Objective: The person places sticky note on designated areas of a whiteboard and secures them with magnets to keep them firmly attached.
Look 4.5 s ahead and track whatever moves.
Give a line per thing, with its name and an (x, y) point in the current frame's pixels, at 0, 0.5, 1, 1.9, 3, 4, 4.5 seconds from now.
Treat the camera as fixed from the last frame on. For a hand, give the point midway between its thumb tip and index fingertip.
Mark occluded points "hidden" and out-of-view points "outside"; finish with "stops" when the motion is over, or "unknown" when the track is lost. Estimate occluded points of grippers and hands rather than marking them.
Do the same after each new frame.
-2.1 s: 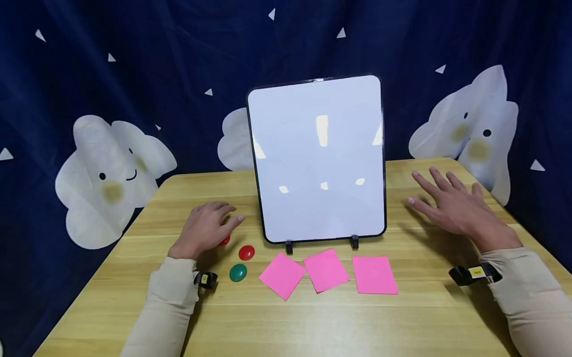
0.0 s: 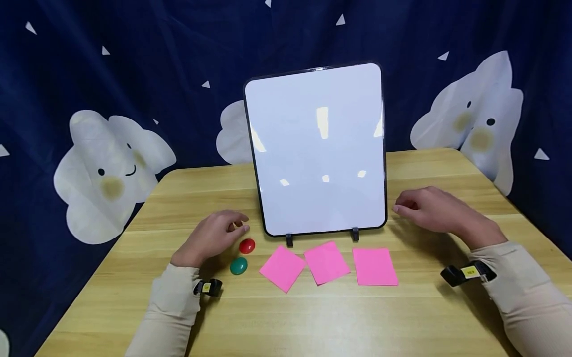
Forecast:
pink sticky note: (375, 267) (375, 267) (375, 267) (378, 256) (377, 240) (388, 228) (391, 225)
left hand: (246, 226) (250, 238) (250, 243) (250, 252) (249, 250) (247, 243) (248, 242)
right hand: (395, 211) (393, 232) (389, 241) (391, 242) (392, 238) (403, 222) (405, 214)

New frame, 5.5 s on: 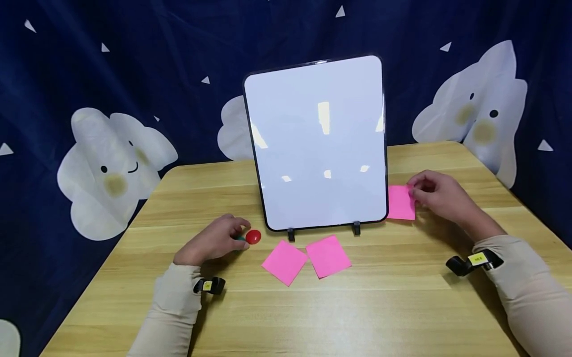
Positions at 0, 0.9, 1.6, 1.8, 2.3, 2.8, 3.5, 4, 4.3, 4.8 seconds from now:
pink sticky note: (399, 202) (404, 193) (406, 183) (408, 178) (415, 167) (414, 163) (404, 166) (394, 168) (387, 167) (377, 157)
right hand: (410, 189) (416, 180) (421, 173) (425, 168) (437, 157) (439, 154) (427, 157) (417, 157) (408, 156) (396, 145)

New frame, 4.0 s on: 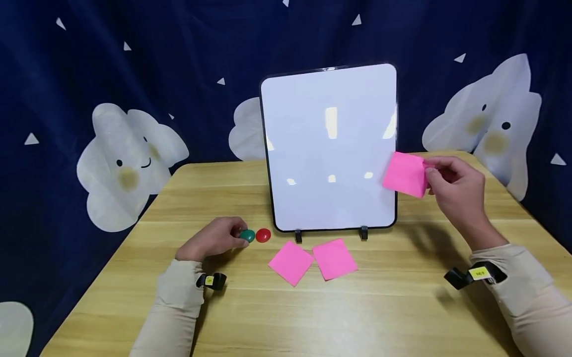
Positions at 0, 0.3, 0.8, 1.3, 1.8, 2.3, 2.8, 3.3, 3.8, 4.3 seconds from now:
pink sticky note: (405, 175) (397, 173) (388, 164) (387, 165) (384, 168) (379, 166) stops
green round magnet: (247, 236) (247, 235) (247, 235) (247, 236) (247, 235) (248, 235) (248, 235) (248, 235) (251, 228) (254, 226)
left hand: (244, 240) (245, 241) (244, 240) (245, 240) (245, 240) (245, 240) (245, 239) (246, 240) (248, 232) (251, 230)
right hand: (428, 165) (419, 163) (407, 152) (400, 153) (397, 155) (394, 158) stops

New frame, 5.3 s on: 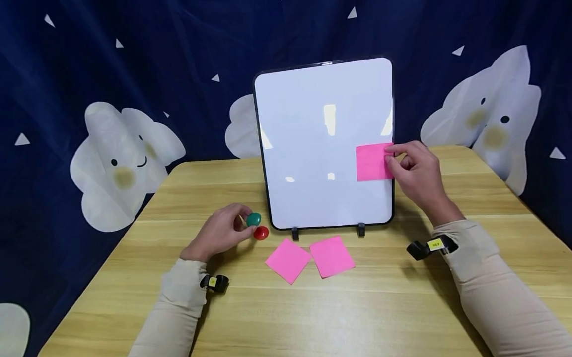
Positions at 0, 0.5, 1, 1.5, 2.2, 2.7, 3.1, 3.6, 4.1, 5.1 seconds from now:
green round magnet: (254, 219) (256, 219) (262, 214) (269, 209) (275, 205) (283, 199) (291, 198) (302, 192) (315, 184) (341, 164)
left hand: (251, 224) (254, 223) (260, 218) (267, 214) (272, 211) (280, 206) (288, 204) (299, 198) (312, 190) (338, 168)

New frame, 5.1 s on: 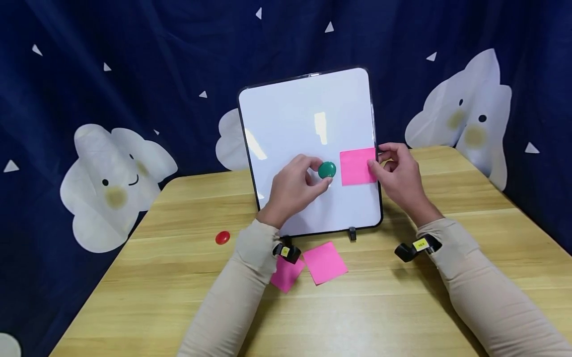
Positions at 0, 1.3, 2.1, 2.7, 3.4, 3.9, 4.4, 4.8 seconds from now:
green round magnet: (327, 171) (348, 154) (355, 150) stops
left hand: (325, 175) (347, 155) (354, 152) (353, 151) (353, 151) (353, 151) (352, 152) (338, 164)

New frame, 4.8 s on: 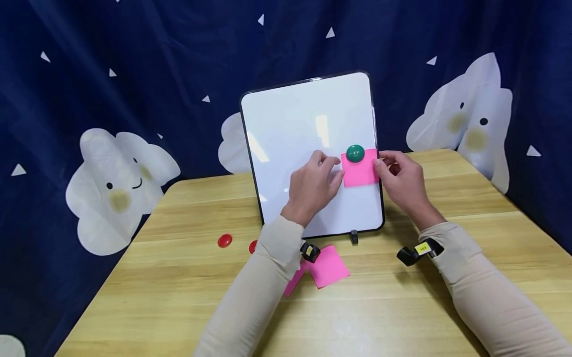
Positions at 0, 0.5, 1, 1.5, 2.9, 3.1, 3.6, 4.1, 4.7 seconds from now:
left hand: (340, 167) (329, 187) (309, 200) (302, 207) (264, 225) (255, 231) (254, 240) (256, 244) (255, 245)
right hand: (378, 157) (384, 160) (377, 165) (366, 171) (327, 216) (325, 222) (324, 237) (325, 249) (329, 257)

